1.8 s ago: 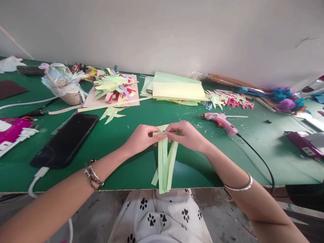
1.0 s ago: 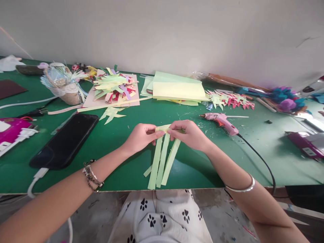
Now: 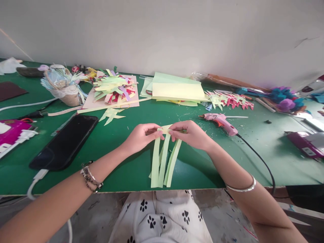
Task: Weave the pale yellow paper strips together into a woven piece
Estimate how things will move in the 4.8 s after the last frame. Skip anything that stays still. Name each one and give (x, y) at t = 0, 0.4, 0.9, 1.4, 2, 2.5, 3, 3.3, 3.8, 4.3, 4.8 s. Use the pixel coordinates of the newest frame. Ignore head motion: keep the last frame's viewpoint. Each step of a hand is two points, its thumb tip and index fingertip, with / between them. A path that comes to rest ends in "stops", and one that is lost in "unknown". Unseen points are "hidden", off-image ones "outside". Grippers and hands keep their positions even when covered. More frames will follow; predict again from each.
pale yellow-green interwoven paper strips: (164, 153) (161, 151) (160, 151) (159, 149) (157, 149) (156, 148) (157, 149) (158, 149) (159, 149) (160, 149) (161, 149)
left hand: (164, 132)/(165, 134) (163, 129)/(163, 139) (162, 129)/(158, 139) (160, 127)/(154, 139) (160, 125)/(152, 138) (159, 125)/(151, 139) (158, 126)/(150, 139) (160, 126)/(150, 140) (161, 128)/(153, 138) (161, 127)/(156, 135) (160, 127)/(159, 131)
right hand: (169, 132)/(168, 138) (170, 130)/(169, 138) (168, 129)/(165, 130) (168, 128)/(170, 134) (165, 127)/(167, 134) (164, 127)/(166, 134) (163, 126)/(165, 131) (163, 126)/(164, 130) (162, 126)/(158, 124) (162, 127)/(157, 125) (163, 126)/(153, 125)

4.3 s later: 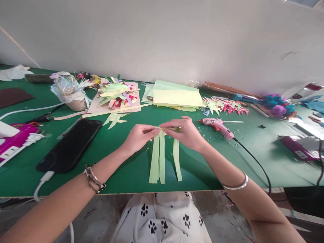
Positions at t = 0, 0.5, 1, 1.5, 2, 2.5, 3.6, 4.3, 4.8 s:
pale yellow-green interwoven paper strips: (162, 151) (163, 151) (162, 151) (161, 150) (158, 148) (157, 147) (156, 149) (156, 145) (157, 142)
left hand: (163, 131)/(158, 138) (162, 131)/(161, 134) (161, 130)/(161, 132) (161, 129)/(161, 130) (164, 132)/(156, 138) (163, 131)/(154, 137) (162, 130)/(163, 132) (159, 127)/(160, 127) (156, 123)/(157, 123)
right hand: (164, 130)/(159, 129) (165, 130)/(156, 129) (164, 130)/(159, 128) (164, 129)/(162, 127) (164, 128)/(164, 131) (165, 127)/(166, 132) (163, 129)/(165, 135) (181, 129)/(181, 135) (170, 121)/(179, 129)

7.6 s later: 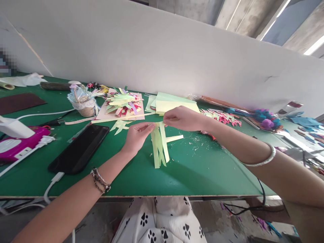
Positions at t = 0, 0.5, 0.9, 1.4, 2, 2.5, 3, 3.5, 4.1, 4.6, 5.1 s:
pale yellow-green interwoven paper strips: (159, 141) (160, 141) (160, 141) (159, 140) (165, 141) (178, 145) (185, 151) (189, 155) (190, 156) (169, 157) (164, 163)
left hand: (157, 125)/(159, 125) (156, 124)/(158, 124) (156, 125)/(158, 126) (157, 123)/(157, 127) (162, 123)/(162, 126) (171, 131)/(169, 134) (175, 132)/(167, 148) (182, 136)/(178, 136) (182, 140)/(177, 142) (163, 153)/(160, 157) (158, 161)/(156, 168)
right hand: (166, 123)/(169, 129) (162, 122)/(169, 128) (159, 123)/(165, 129) (161, 124)/(171, 128) (165, 124)/(169, 128) (175, 128)/(180, 135) (183, 134)/(188, 141) (186, 136)/(190, 141) (185, 138)/(182, 137) (171, 167)/(168, 148) (174, 161)/(164, 156)

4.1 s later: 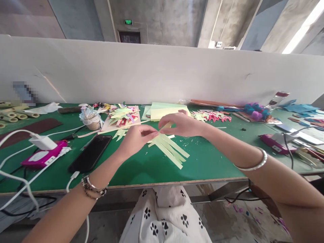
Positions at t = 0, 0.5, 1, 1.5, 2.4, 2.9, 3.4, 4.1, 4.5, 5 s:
pale yellow-green interwoven paper strips: (167, 145) (157, 151) (155, 158) (156, 161) (156, 162) (159, 161) (155, 160) stops
left hand: (159, 134)/(159, 136) (151, 148)/(151, 153) (149, 155)/(149, 162) (146, 161)/(147, 166) (148, 166)/(149, 158) (148, 167)/(149, 158) (147, 167)/(148, 158) (147, 166)/(149, 162) (142, 173)/(152, 166) (143, 181)/(151, 168)
right hand: (160, 131)/(161, 132) (159, 159)/(155, 144) (163, 155)/(156, 152) (167, 158)/(158, 156) (169, 157)/(159, 152) (175, 167)/(166, 150) (155, 166)/(149, 161) (155, 165)/(150, 162) (155, 166)/(150, 164) (156, 165)/(153, 164)

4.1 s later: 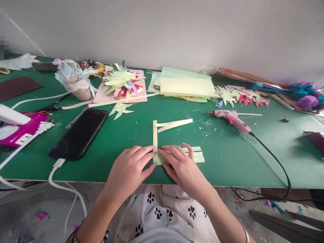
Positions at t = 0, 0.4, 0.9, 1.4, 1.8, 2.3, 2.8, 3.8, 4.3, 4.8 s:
pale yellow-green interwoven paper strips: (166, 153) (167, 153) (167, 156) (169, 156) (169, 156) (168, 156) (162, 157) (158, 154) stops
left hand: (154, 162)/(157, 154) (148, 170)/(161, 161) (149, 181)/(159, 163) (154, 170)/(158, 165) (155, 166)/(157, 169) (161, 169)/(155, 168) (171, 165)/(156, 168) (156, 159)/(152, 172) (158, 160)/(155, 168) (161, 158)/(153, 168)
right hand: (166, 160)/(158, 154) (166, 161)/(158, 156) (168, 161)/(163, 157) (183, 163)/(180, 156) (183, 163)/(178, 159) (194, 152)/(182, 156) (179, 153)/(182, 162) (165, 165)/(159, 164) (163, 163)/(157, 160) (162, 163)/(157, 162)

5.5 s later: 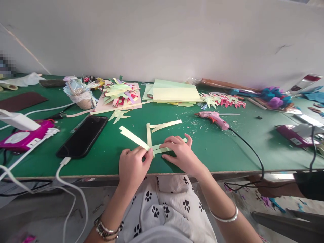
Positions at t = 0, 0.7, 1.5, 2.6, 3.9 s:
pale yellow-green interwoven paper strips: (154, 147) (163, 149) (163, 149) stops
left hand: (150, 150)/(146, 162) (148, 161)/(152, 157) (152, 160)/(153, 146) (152, 158)/(155, 148) (150, 158)/(148, 156)
right hand: (164, 153)/(160, 150) (158, 152)/(154, 153) (160, 152)/(153, 149) (159, 151)/(154, 150) (165, 151)/(163, 147)

